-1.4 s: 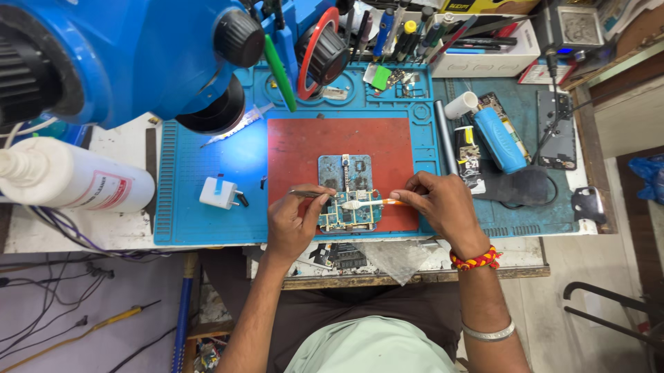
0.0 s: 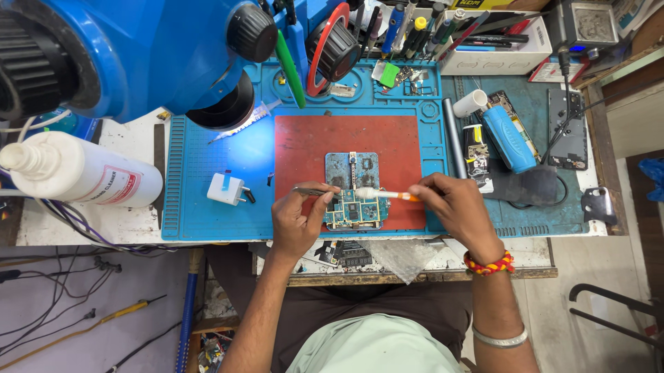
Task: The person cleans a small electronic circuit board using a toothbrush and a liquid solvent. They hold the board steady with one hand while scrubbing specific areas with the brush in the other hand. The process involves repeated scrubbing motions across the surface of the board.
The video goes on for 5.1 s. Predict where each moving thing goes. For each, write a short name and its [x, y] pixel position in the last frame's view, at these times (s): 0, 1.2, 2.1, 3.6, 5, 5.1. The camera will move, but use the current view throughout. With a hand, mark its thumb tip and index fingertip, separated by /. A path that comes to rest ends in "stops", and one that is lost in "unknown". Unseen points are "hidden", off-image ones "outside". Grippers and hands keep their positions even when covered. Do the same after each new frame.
white and orange toothbrush: [395, 195] [377, 196] [367, 201] [374, 194] [377, 205] [374, 206]
right hand: [415, 190]/[418, 188] [403, 218]/[384, 191] [398, 223]/[373, 202] [409, 222]/[379, 195] [407, 225]/[383, 204] [402, 225]/[382, 208]

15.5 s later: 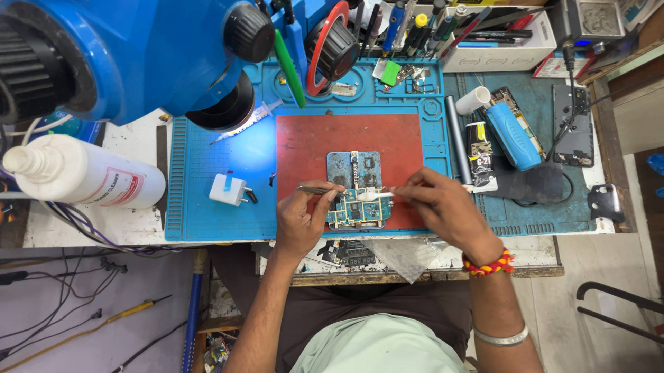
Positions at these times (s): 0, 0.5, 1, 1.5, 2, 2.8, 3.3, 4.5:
white and orange toothbrush: [388, 195] [375, 197] [382, 194] [376, 195] [379, 196] [384, 196] [373, 198] [383, 196]

